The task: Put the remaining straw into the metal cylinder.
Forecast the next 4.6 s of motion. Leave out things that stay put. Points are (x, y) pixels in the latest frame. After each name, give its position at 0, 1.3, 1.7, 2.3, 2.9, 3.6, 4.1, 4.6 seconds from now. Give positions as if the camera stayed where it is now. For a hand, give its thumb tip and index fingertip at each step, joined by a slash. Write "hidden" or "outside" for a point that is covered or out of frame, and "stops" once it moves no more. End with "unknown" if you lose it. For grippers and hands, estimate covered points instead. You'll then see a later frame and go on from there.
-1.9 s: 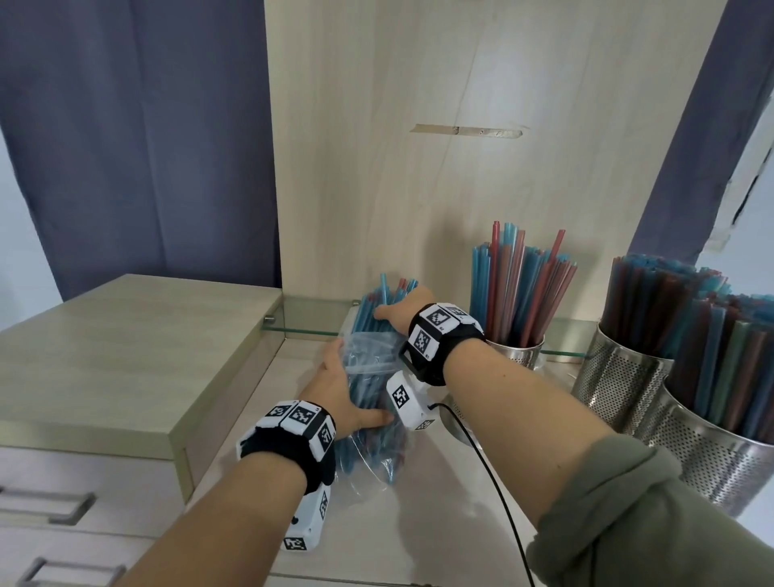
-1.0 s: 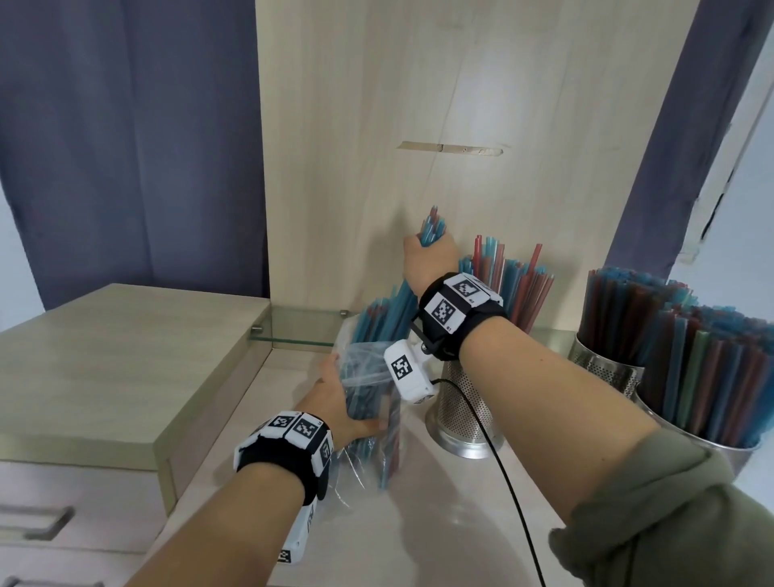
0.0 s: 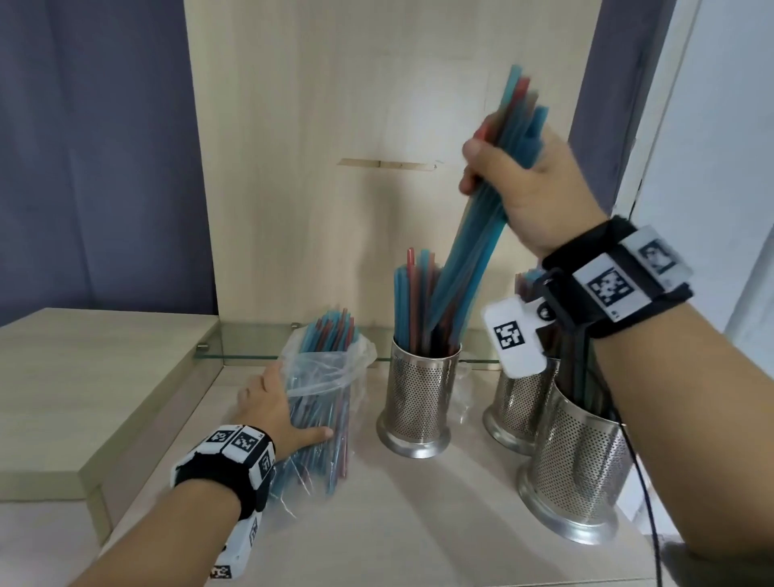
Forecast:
clear plastic bag: (317, 411) (329, 406) (306, 416) (337, 443) (340, 416) (330, 414) (334, 429) (331, 431)
small bunch of blue and red straws: (481, 218) (440, 308) (442, 329) hidden hidden hidden hidden hidden
thick bunch of blue and red straws: (322, 399) (322, 400) (310, 405) (349, 422) (353, 390) (351, 389) (356, 392) (357, 382)
left hand: (334, 433)/(277, 362) (350, 398)/(285, 324) (291, 430)/(310, 331) (337, 456)/(333, 347) (350, 431)/(312, 327) (350, 434)/(306, 320) (349, 442)/(309, 327) (345, 450)/(298, 334)
right hand: (466, 146)/(475, 143) (423, 294)/(456, 263) (426, 306)/(478, 264) (391, 446)/(392, 375) (353, 377)/(412, 320) (329, 370)/(339, 363) (335, 373)/(337, 355) (348, 343)/(353, 343)

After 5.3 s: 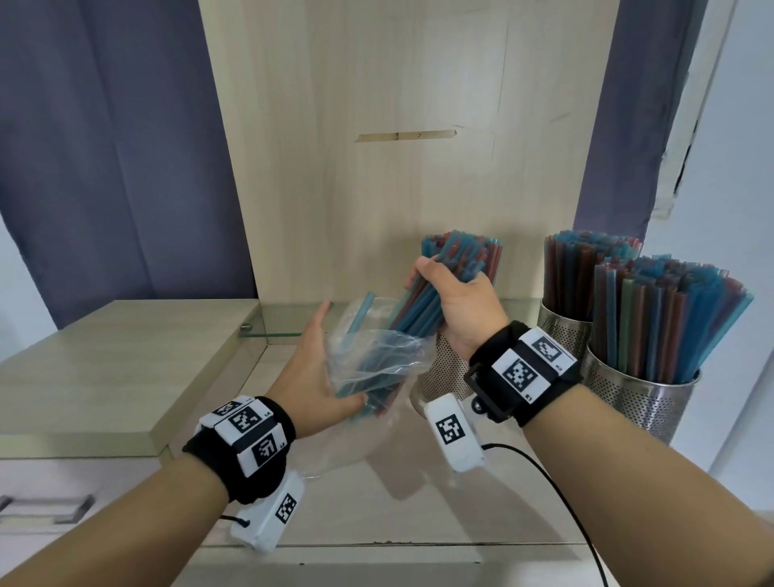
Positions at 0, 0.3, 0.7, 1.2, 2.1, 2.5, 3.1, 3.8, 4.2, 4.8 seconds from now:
clear plastic bag: (369, 381) (368, 395) (341, 415) (354, 419) (305, 361) stops
thick bunch of blue and red straws: (414, 317) (377, 354) (358, 368) (404, 337) (591, 202) (541, 213) (511, 237) (490, 237) (481, 247) (462, 261)
left hand: (372, 398)/(331, 296) (389, 408)/(341, 299) (370, 428)/(304, 319) (373, 438)/(326, 326) (474, 351)/(421, 266) (482, 359)/(438, 292) (477, 359)/(422, 294) (471, 362)/(420, 297) stops
right hand: (416, 258)/(414, 277) (357, 295)/(360, 300) (333, 344)/(334, 327) (388, 296)/(398, 295) (580, 139)/(605, 144) (520, 161)/(535, 168) (517, 182)/(527, 181) (480, 190)/(488, 188) (469, 197)/(478, 195) (445, 214)/(455, 213)

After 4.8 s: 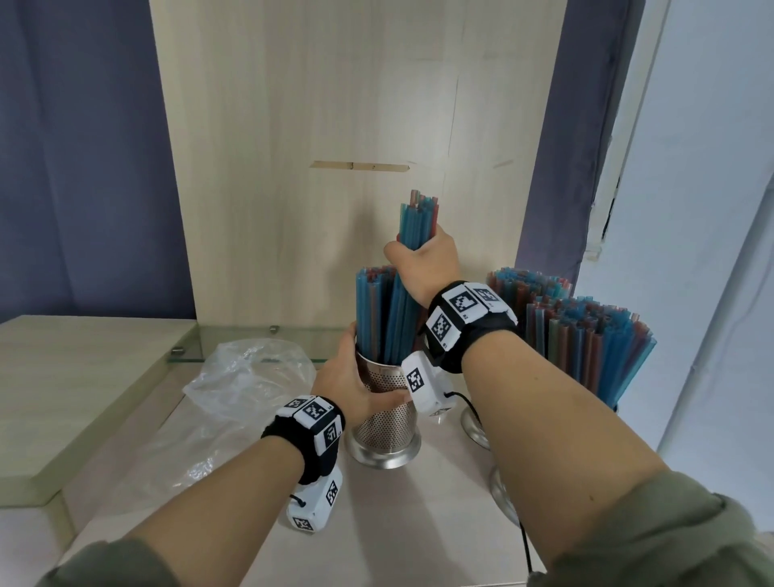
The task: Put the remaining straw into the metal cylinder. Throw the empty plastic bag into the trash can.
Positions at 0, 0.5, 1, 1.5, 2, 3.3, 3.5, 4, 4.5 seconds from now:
clear plastic bag: (236, 399) (236, 399) (236, 399) (236, 399) (236, 399) (236, 399) (236, 399) (236, 399) (254, 390)
thick bunch of blue and red straws: (408, 293) (404, 296) (402, 307) (398, 322) (396, 340) (356, 343) (354, 341) (352, 341) (348, 341)
perforated metal cylinder: (385, 411) (385, 411) (385, 411) (385, 411) (385, 411) (341, 405) (339, 402) (340, 401) (337, 395)
left hand: (410, 396)/(366, 323) (410, 396)/(365, 320) (408, 396)/(366, 322) (412, 398)/(365, 323) (410, 399)/(367, 323) (358, 385)/(318, 328) (358, 381)/(317, 324) (355, 381)/(318, 326) (289, 399)/(265, 320)
right hand: (392, 246)/(402, 246) (386, 248)/(422, 191) (379, 260)/(409, 212) (381, 268)/(389, 241) (385, 311)/(381, 266) (400, 383)/(405, 365) (393, 395)/(406, 376) (391, 422)/(410, 365) (409, 470)/(399, 410)

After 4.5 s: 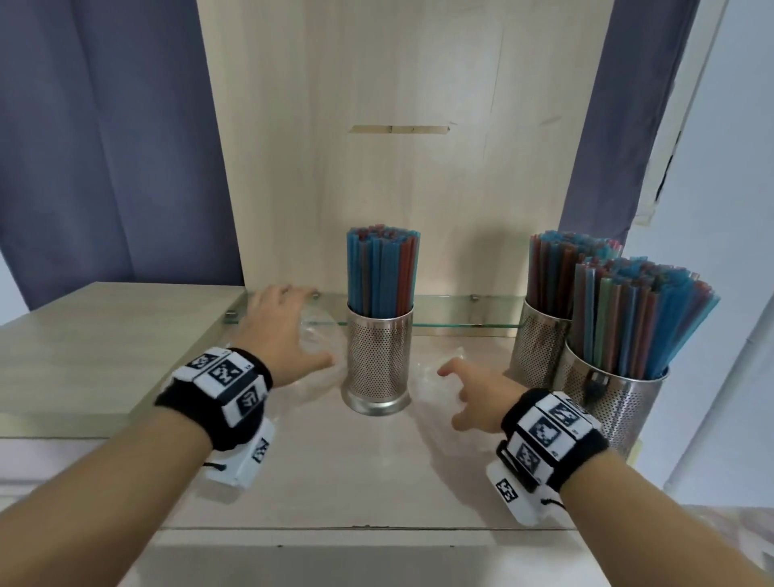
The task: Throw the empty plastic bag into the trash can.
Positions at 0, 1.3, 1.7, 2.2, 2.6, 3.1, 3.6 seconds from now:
clear plastic bag: (308, 345) (318, 432) (348, 442) (358, 433) (422, 437) outside outside
perforated metal cylinder: (607, 409) (607, 409) (589, 419) (458, 364) (458, 355) stops
left hand: (338, 356)/(312, 283) (350, 451)/(342, 394) (362, 449)/(356, 392) (364, 449)/(358, 393) (398, 455)/(399, 406) outside/(684, 458) outside/(691, 566)
right hand: (450, 425)/(439, 371) (428, 378)/(417, 354) (572, 389)/(669, 356) (448, 347)/(501, 307) (442, 454)/(460, 328) (690, 583)/(706, 512) outside

